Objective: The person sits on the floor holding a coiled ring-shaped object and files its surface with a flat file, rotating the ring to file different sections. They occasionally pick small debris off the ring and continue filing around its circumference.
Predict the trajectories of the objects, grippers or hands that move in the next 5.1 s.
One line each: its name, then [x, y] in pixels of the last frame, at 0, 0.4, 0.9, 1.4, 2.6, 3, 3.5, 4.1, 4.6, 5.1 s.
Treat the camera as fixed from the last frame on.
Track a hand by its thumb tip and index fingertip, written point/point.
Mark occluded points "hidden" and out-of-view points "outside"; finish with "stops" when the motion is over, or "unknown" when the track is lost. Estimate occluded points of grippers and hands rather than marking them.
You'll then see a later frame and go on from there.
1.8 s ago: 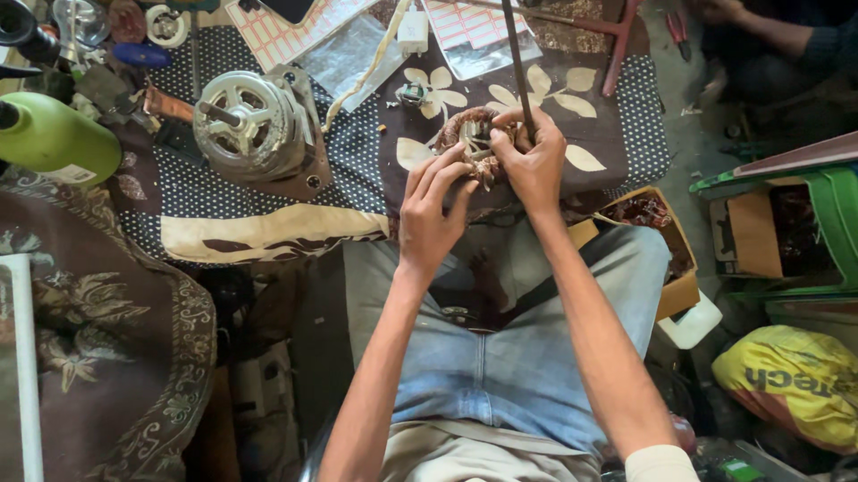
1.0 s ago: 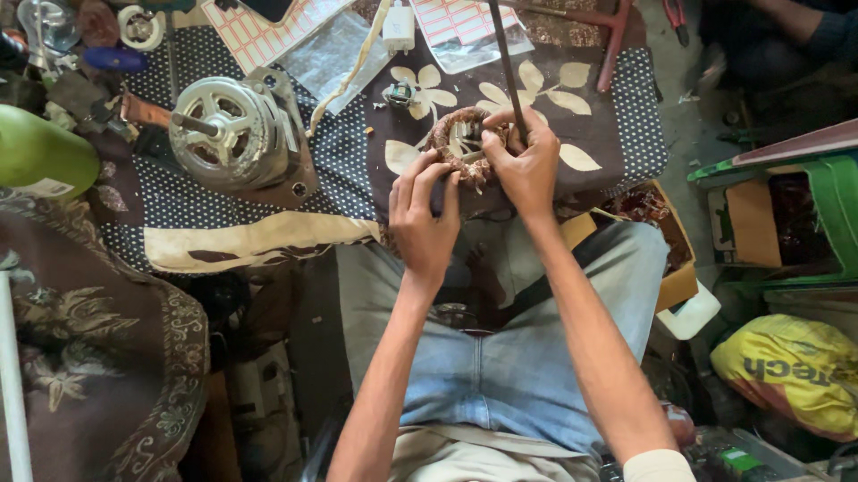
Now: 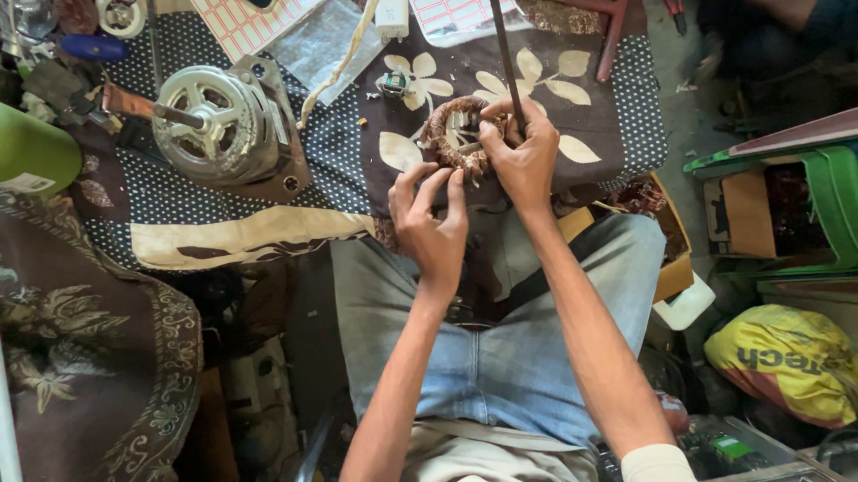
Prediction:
long flat metal file: [501, 35] [500, 31] [495, 30] [495, 30] [487, 32] [484, 24] [477, 23] outside [471, 0] [468, 23]
left hand: [455, 176]/[446, 172] [455, 165]/[445, 164] [443, 168]/[436, 168] [450, 167]/[439, 162] [441, 167]/[445, 141] [442, 171]/[445, 147] [437, 156]/[440, 136] [443, 161]/[447, 139] [448, 160]/[451, 141] [438, 154]/[436, 142]

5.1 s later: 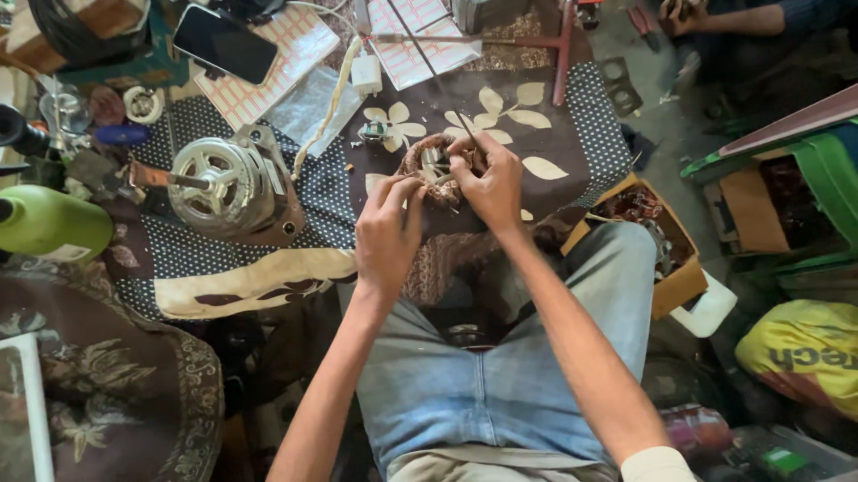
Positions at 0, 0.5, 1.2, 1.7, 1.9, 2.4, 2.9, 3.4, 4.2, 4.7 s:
long flat metal file: [434, 75] [435, 76] [429, 82] [431, 87] [431, 85] [429, 90] [436, 93] [434, 88] stops
left hand: [419, 190]/[417, 180] [426, 205]/[429, 179] [419, 177]/[415, 167] [426, 193]/[422, 180] [425, 180]/[421, 171] [375, 168]/[373, 167] [444, 263]/[433, 248] [435, 209]/[432, 197] [438, 201]/[426, 213] [441, 206]/[429, 202]

